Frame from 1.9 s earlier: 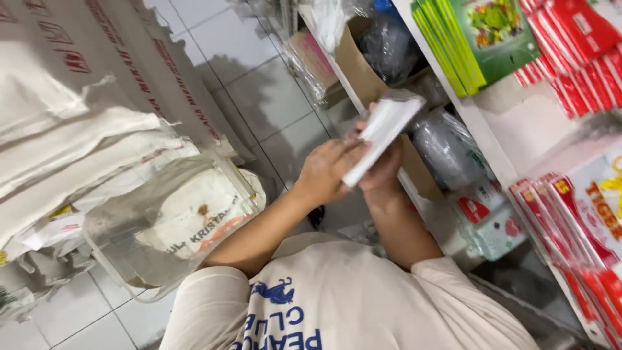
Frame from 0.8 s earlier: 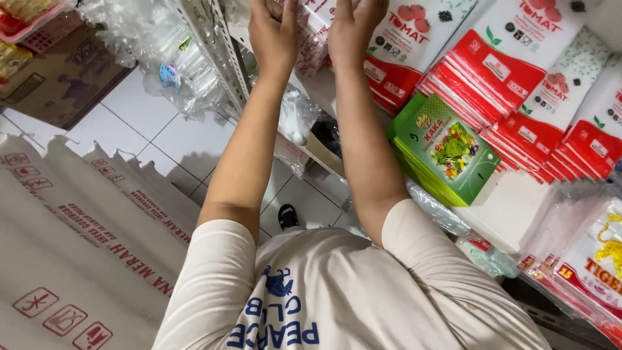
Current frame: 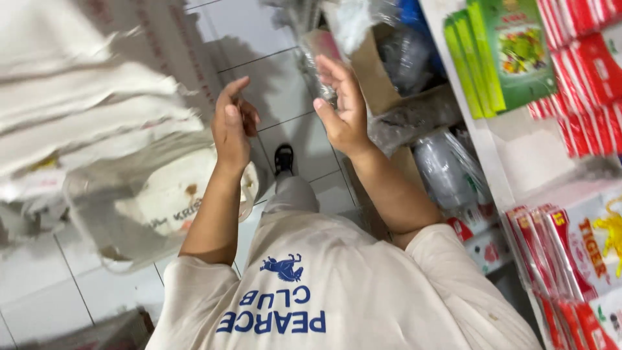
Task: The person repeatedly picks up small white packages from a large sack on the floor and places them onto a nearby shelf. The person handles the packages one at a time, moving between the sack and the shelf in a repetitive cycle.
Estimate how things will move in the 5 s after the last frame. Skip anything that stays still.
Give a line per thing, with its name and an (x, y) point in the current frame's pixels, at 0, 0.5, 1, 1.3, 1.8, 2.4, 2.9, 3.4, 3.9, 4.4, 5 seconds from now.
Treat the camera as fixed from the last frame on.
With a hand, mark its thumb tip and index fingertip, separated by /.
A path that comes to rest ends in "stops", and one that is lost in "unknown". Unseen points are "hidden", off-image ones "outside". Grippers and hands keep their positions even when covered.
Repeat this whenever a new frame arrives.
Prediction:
white plastic package with red print: hidden hidden hidden hidden hidden outside outside outside (35, 252) (87, 229) (164, 231)
left hand: (226, 108)/(244, 83) (116, 209)/(142, 181) outside/(17, 278) outside outside outside outside outside outside/(35, 225) (80, 237)/(106, 203) (149, 226)/(105, 183)
right hand: (317, 102)/(324, 60) (216, 173)/(203, 156) (107, 233)/(92, 229) (60, 250)/(45, 251) (10, 244)/outside outside outside outside outside (101, 251)/(107, 199) (200, 217)/(158, 197)

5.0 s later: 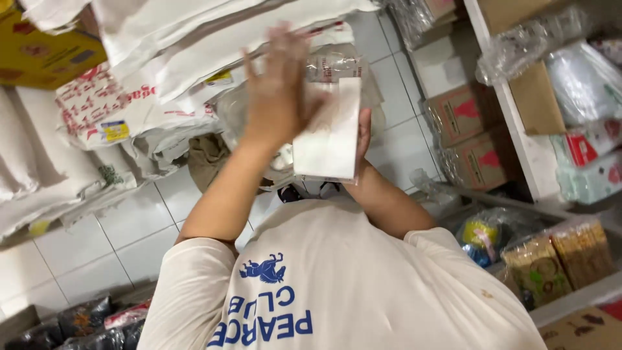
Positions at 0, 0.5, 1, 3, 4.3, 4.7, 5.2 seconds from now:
white plastic package with red print: (328, 121) (476, 86) outside outside hidden hidden hidden
left hand: (333, 105)/(307, 46) (459, 125)/(469, 93) (539, 24)/(533, 42) outside (491, 59)/(482, 23) (324, 137)/(308, 118) (206, 174)/(191, 164)
right hand: (374, 106)/(328, 83) (485, 78)/(470, 60) outside outside (581, 38)/(583, 16) (398, 94)/(391, 82) (292, 117)/(280, 112)

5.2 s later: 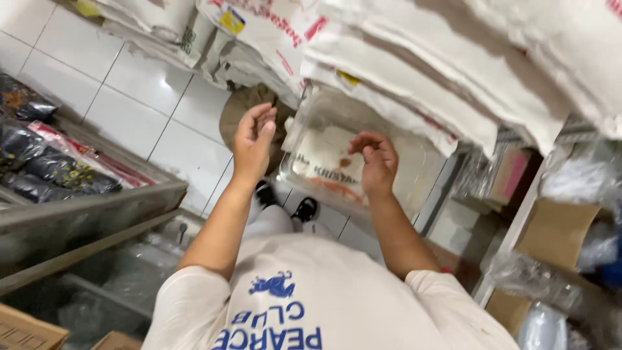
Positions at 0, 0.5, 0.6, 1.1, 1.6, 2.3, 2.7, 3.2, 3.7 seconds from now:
white plastic package with red print: outside outside outside outside outside (203, 35) (253, 69) (374, 151) (500, 207)
left hand: (271, 122)/(268, 104) (213, 56)/(217, 48) (198, 39)/(204, 32) (161, 29)/(172, 29) (159, 30)/(170, 30) (161, 27)/(195, 34) (210, 31)/(274, 45) (359, 110)/(404, 128) (448, 290)/(498, 248)
right hand: (366, 146)/(362, 133) (289, 78)/(283, 73) (276, 58)/(271, 54) (269, 1)/(265, 1) outside (221, 38)/(219, 30) (272, 84)/(293, 63) (378, 154)/(412, 115) (524, 245)/(507, 179)

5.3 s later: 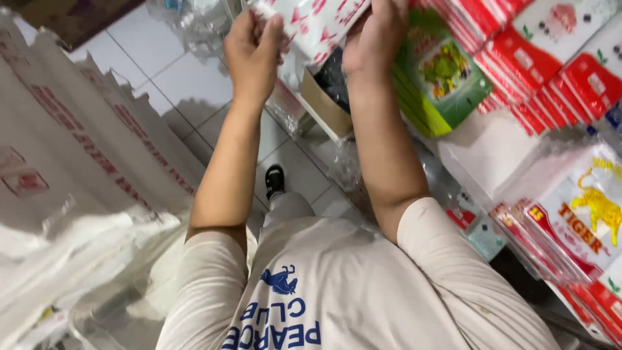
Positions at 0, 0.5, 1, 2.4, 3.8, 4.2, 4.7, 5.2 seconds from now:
white plastic package with red print: (315, 19) outside outside hidden hidden hidden hidden hidden
left hand: (279, 19)/(275, 29) outside outside outside outside outside outside outside

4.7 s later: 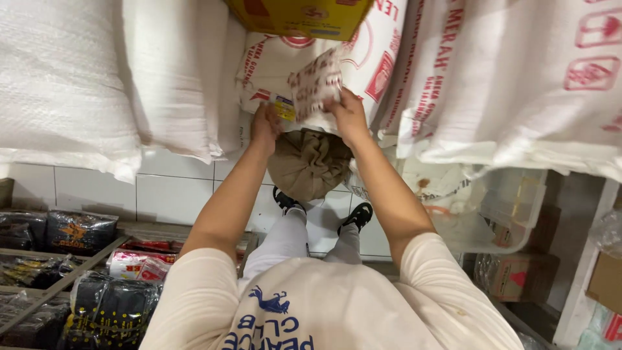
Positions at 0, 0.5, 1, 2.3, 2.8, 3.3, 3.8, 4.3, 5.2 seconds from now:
white plastic package with red print: (317, 83) (396, 222) (502, 226) outside outside outside outside outside outside
left hand: (268, 104)/(277, 108) (396, 224)/(449, 230) (525, 259)/(549, 263) outside outside outside outside outside outside
right hand: (326, 100)/(324, 94) (451, 231)/(453, 210) (540, 301)/(583, 280) outside outside outside outside outside outside

